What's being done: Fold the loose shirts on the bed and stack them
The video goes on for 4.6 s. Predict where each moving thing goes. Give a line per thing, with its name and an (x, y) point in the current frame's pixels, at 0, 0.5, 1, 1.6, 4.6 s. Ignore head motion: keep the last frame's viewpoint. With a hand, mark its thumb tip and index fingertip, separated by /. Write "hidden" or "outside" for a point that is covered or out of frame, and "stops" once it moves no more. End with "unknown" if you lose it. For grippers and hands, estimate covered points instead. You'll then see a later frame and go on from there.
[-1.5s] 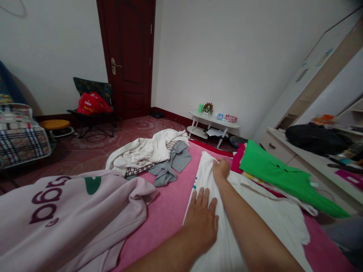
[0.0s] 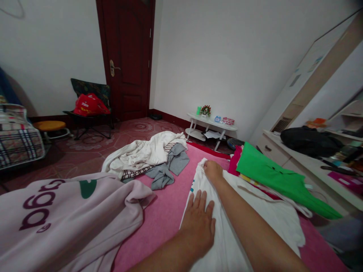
white T-shirt with colorful print: (222, 223) (224, 222) (232, 230) outside (238, 269)
right hand: (206, 166)/(205, 167) (218, 157)/(217, 155) (235, 171)/(233, 170) (271, 257)/(263, 233) unknown

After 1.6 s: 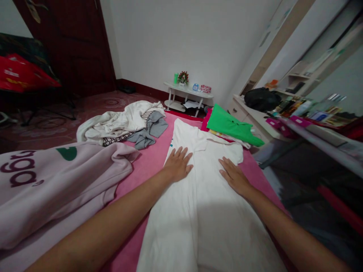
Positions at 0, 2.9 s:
white T-shirt with colorful print: (205, 189) (199, 174)
left hand: (192, 165)/(191, 154) (194, 174)/(200, 170)

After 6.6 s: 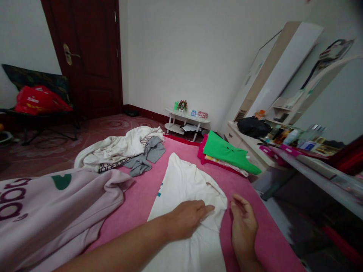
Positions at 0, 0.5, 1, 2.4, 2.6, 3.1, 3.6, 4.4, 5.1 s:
white T-shirt with colorful print: (184, 198) (186, 194) (188, 194) (190, 204) (187, 200) (187, 192) (188, 210) (182, 238) (185, 237)
left hand: (199, 223)/(214, 212) (199, 225)/(208, 222) (199, 224)/(207, 219) (180, 179)/(183, 167) (203, 212)/(207, 200) (205, 221)/(209, 209) (198, 201)/(202, 193) (154, 224)/(172, 216) outside
right hand: (234, 201)/(235, 196) (211, 179)/(203, 170) (208, 166)/(211, 171) (211, 172)/(212, 177) (211, 173)/(211, 177) (212, 167)/(212, 170) (199, 172)/(198, 165) (218, 240)/(204, 222) unknown

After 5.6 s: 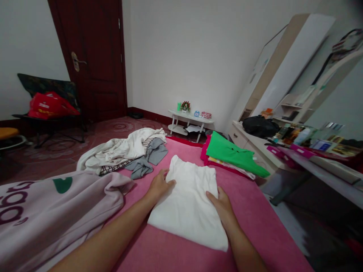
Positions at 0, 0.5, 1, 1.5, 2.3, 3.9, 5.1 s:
white T-shirt with colorful print: (190, 201) (191, 200) (190, 201) (191, 198) (187, 200) (217, 160) (197, 189)
left hand: (175, 180)/(171, 169) (174, 202)/(176, 190) (167, 201)/(172, 195) (175, 167)/(178, 156) (180, 164)/(177, 154) (177, 156)/(185, 159) (208, 245)/(223, 222)
right hand: (207, 189)/(209, 184) (207, 198)/(207, 188) (205, 196)/(206, 187) (213, 177)/(212, 170) (202, 170)/(210, 165) (251, 173)/(241, 161) unknown

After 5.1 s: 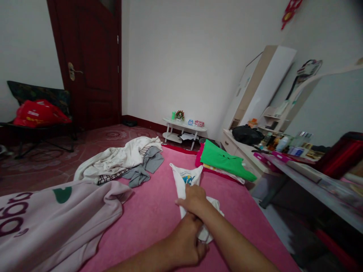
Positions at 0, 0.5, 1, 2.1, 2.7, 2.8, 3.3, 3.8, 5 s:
white T-shirt with colorful print: (193, 195) (196, 193) (234, 138) (219, 156) (224, 161) stops
left hand: (204, 247)/(216, 223) (204, 240)/(215, 219) (199, 229)/(208, 213) (204, 225)/(207, 220) (195, 217)/(203, 213) (194, 217)/(202, 216) (193, 229)/(200, 231) (194, 231)/(201, 232) (142, 180)/(148, 166)

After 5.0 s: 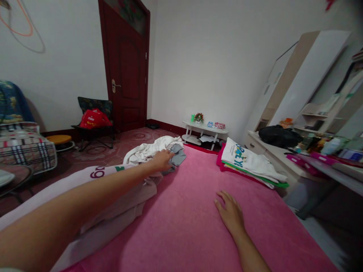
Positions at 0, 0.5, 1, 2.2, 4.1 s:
cream long-sleeved garment: (146, 151) (152, 148) (191, 178) (198, 192) (222, 184)
left hand: (171, 169)/(175, 158) (154, 143)/(152, 147) (245, 208)/(234, 207) (201, 179)/(203, 179) (201, 188)/(203, 165)
right hand: (218, 200)/(218, 193) (218, 199)/(217, 193) (248, 195)/(240, 192) (197, 233)/(189, 222) (263, 174)/(269, 174)

